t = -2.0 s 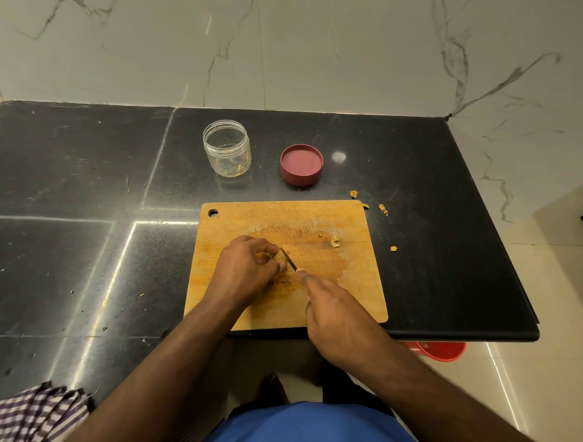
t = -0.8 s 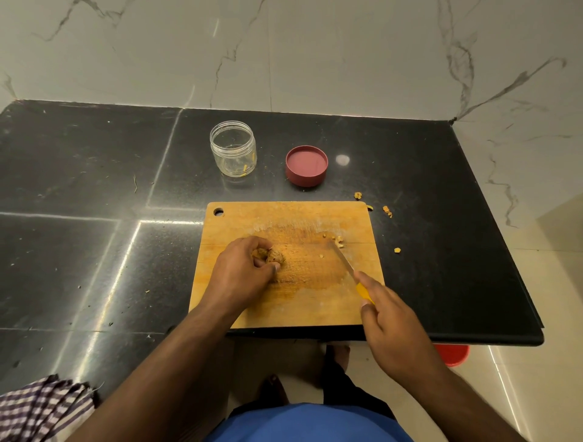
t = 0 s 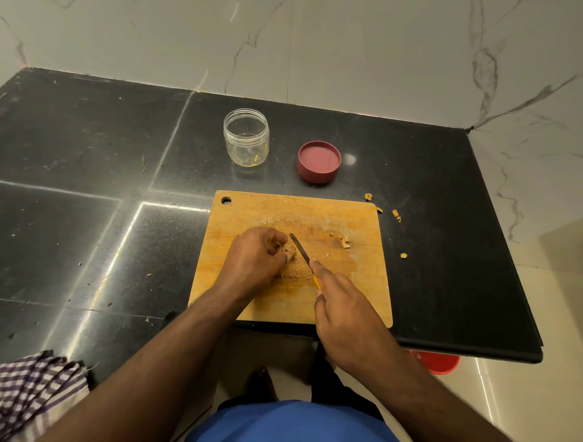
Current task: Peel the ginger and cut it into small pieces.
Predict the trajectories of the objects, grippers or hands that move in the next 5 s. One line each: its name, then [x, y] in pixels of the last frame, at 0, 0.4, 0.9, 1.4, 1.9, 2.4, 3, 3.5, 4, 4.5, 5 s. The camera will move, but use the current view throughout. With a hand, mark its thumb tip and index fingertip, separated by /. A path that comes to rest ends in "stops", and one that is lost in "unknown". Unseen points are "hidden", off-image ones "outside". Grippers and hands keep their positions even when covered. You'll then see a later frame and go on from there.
yellow-handled knife: [309, 262] [305, 260] [303, 258] [302, 261] [302, 265] [332, 276] [304, 261] [299, 258] [298, 259] [299, 260] [326, 282]
right hand: [314, 289]/[308, 250] [311, 290]/[303, 252] [313, 291]/[302, 250] [313, 289]/[301, 251] [312, 292]/[301, 255] [339, 300]/[331, 262] [311, 290]/[302, 252] [310, 297]/[299, 254] [308, 292]/[298, 250] [309, 291]/[298, 253] [336, 304]/[326, 266]

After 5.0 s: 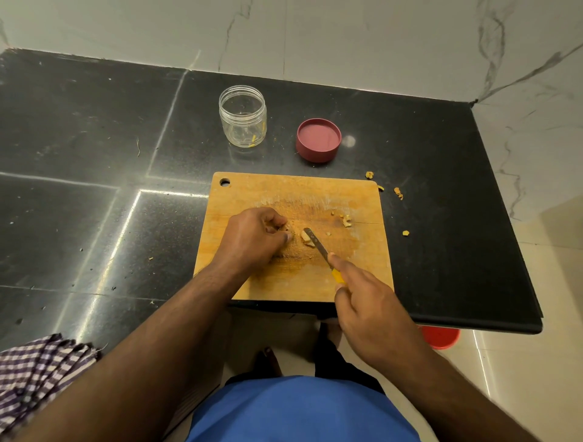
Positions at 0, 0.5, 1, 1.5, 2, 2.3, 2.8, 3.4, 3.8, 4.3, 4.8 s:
yellow-handled knife: [328, 260] [307, 241] [300, 239] [295, 236] [302, 248] [323, 265] [350, 259] [329, 271] [291, 275] [341, 263] [327, 249]
knobbly ginger root: [285, 231] [284, 232] [283, 232] [283, 232] [283, 231] [282, 228] [284, 220] [258, 212] [260, 212] [290, 225] [291, 223]
small pile of ginger slices: [307, 238] [307, 238] [307, 238] [307, 238] [307, 238] [307, 238] [307, 238] [307, 238] [249, 263] hidden hidden
left hand: [290, 231]/[285, 220] [291, 232]/[285, 223] [289, 231]/[284, 223] [288, 231]/[283, 222] [289, 230]/[283, 221] [289, 230]/[284, 219] [291, 224]/[299, 203] [272, 216]/[272, 198] [275, 218]/[273, 201] [297, 234]/[293, 202] [302, 231]/[294, 206]
right hand: [338, 281]/[328, 244] [314, 271]/[305, 233] [310, 270]/[298, 230] [308, 265]/[295, 228] [313, 279]/[302, 242] [331, 292]/[322, 255] [358, 281]/[348, 248] [336, 290]/[323, 257] [312, 294]/[297, 261] [351, 285]/[341, 250] [335, 271]/[329, 236]

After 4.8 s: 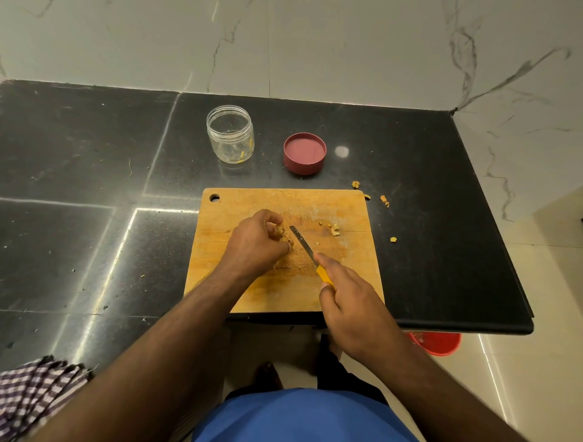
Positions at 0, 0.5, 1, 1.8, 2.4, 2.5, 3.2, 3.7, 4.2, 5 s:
yellow-handled knife: [313, 258] [308, 254] [300, 249] [296, 247] [293, 245] [297, 251] [308, 255] [299, 248] [294, 245] [299, 254]
right hand: [322, 280]/[314, 245] [315, 278]/[308, 242] [307, 279]/[299, 243] [306, 280]/[294, 241] [303, 272]/[294, 238] [305, 278]/[297, 242] [315, 280]/[306, 243] [307, 282]/[297, 247] [304, 281]/[294, 239] [311, 288]/[299, 250]

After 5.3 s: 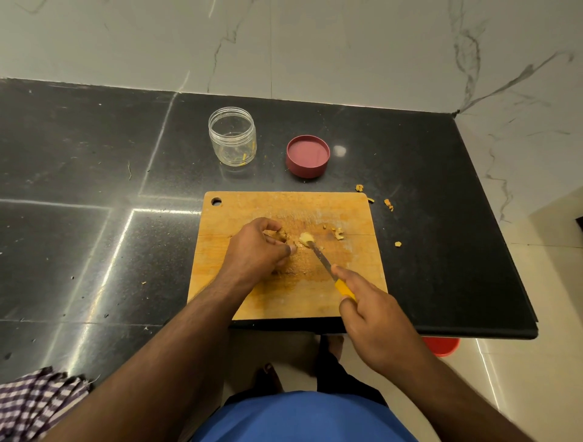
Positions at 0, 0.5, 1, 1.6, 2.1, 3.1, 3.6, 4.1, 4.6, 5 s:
yellow-handled knife: [332, 271] [319, 266] [318, 262] [324, 259] [316, 261] [316, 278] [320, 276] [312, 269] [307, 265] [304, 266]
knobbly ginger root: [281, 238] [286, 242] [284, 241] [286, 242] [283, 243] [286, 254] [283, 257] [288, 251] stops
left hand: [296, 245]/[283, 225] [280, 238]/[281, 222] [285, 243]/[282, 231] [287, 243]/[285, 228] [286, 243]/[280, 229] [283, 250]/[281, 245] [280, 253]/[284, 236] [283, 245]/[284, 232] stops
right hand: [341, 290]/[331, 255] [327, 287]/[318, 254] [326, 281]/[317, 249] [330, 279]/[323, 247] [323, 281]/[315, 248] [326, 297]/[316, 263] [329, 298]/[321, 262] [322, 300]/[312, 261] [317, 300]/[307, 260] [322, 308]/[307, 278]

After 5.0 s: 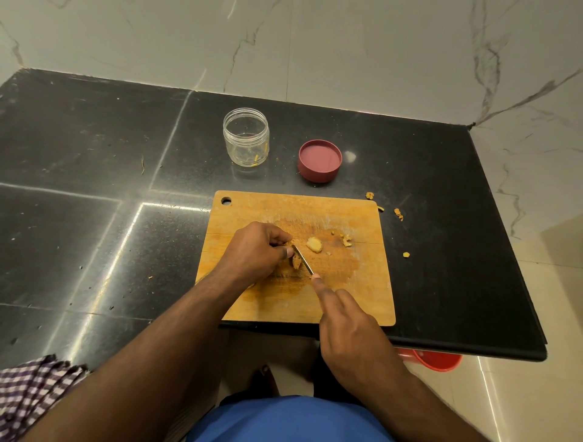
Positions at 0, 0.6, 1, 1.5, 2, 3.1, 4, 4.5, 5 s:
yellow-handled knife: [311, 272] [312, 270] [314, 267] [312, 270] [312, 269] [306, 273] [331, 280] [300, 285] [315, 305]
knobbly ginger root: [293, 256] [290, 248] [289, 248] [290, 248] [292, 246] [290, 249] [287, 247] [265, 222] [260, 221]
thick pale ginger slice: [314, 244] [314, 244] [314, 244] [314, 244] [314, 244] [314, 244] [314, 244] [270, 262] [253, 272]
thin oval ginger slice: hidden hidden hidden hidden hidden hidden [311, 264] [311, 264] [283, 276]
left hand: [289, 247]/[292, 238] [297, 251]/[287, 238] [298, 257]/[290, 236] [301, 258]/[292, 238] [302, 257]/[294, 238] [297, 257]/[290, 237] [295, 253]/[288, 236] [269, 228]/[260, 210] [262, 232]/[252, 212]
right hand: [328, 315]/[313, 284] [323, 317]/[312, 284] [322, 302]/[313, 264] [319, 311]/[309, 271] [322, 318]/[313, 273] [313, 317]/[306, 270] [339, 313]/[332, 274] [308, 316]/[299, 277] [321, 330]/[315, 287]

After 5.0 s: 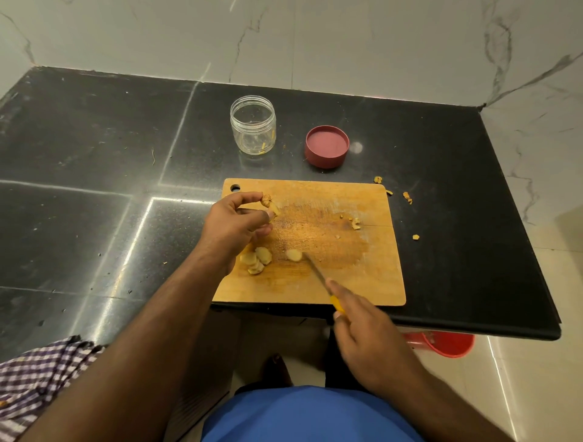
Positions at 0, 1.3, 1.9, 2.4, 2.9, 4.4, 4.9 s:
yellow-handled knife: [325, 284] [373, 262] [384, 269] [371, 263] [356, 253] [327, 245] [347, 257]
knobbly ginger root: [269, 206] [321, 232] [331, 243] [325, 238] [312, 238] stops
left hand: [271, 216]/[261, 197] [326, 239]/[314, 224] [332, 240]/[319, 233] [334, 244]/[317, 244] [319, 248]/[310, 228] [316, 245]/[309, 216] [318, 245]/[309, 217]
right hand: [332, 308]/[325, 267] [383, 282]/[373, 249] [396, 287]/[381, 254] [381, 281]/[367, 248] [364, 269]/[353, 236] [333, 275]/[326, 236] [355, 286]/[349, 246]

